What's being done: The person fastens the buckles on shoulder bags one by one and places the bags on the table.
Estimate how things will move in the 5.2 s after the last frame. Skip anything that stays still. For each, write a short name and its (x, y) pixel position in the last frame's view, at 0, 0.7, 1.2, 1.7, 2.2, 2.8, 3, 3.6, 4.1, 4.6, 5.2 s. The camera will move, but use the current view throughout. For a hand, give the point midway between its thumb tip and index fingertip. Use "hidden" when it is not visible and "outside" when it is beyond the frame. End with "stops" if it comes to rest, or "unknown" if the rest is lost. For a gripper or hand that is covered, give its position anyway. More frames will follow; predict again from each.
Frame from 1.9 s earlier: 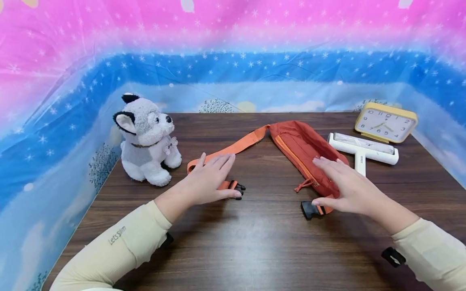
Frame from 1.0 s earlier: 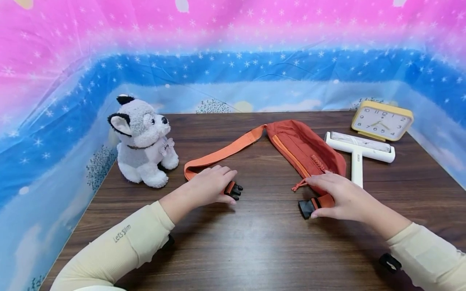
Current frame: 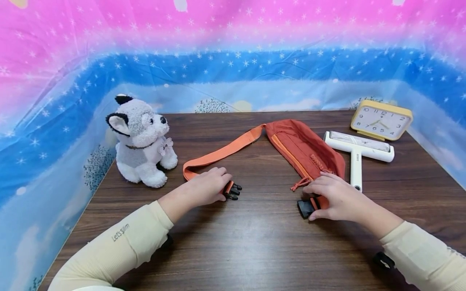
right hand: (298, 202) (300, 206) (301, 207) (301, 206) (302, 206) (302, 206) (302, 204) (302, 200) (302, 197) (300, 194) (296, 193)

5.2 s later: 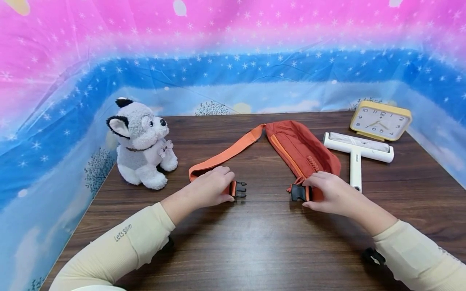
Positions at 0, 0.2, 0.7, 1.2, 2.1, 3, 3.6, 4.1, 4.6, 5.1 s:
left hand: (229, 190) (229, 190) (231, 190) (232, 190) (233, 190) (235, 191) (236, 192) stops
right hand: (296, 194) (295, 193) (295, 192) (294, 192) (292, 193) (290, 193) (289, 193) (287, 192) stops

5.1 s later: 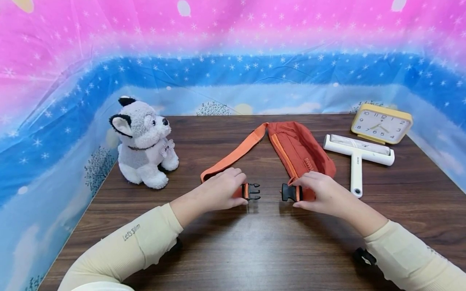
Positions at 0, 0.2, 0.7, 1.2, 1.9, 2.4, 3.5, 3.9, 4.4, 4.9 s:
left hand: (241, 192) (241, 192) (243, 192) (244, 192) (246, 193) (248, 194) (250, 195) stops
right hand: (286, 193) (285, 194) (283, 194) (283, 194) (281, 194) (279, 194) (275, 194) stops

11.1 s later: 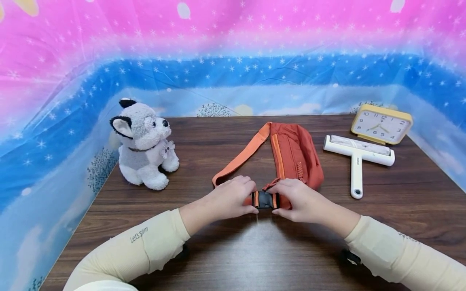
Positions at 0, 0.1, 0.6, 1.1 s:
right hand: (265, 199) (264, 201) (264, 207) (264, 209)

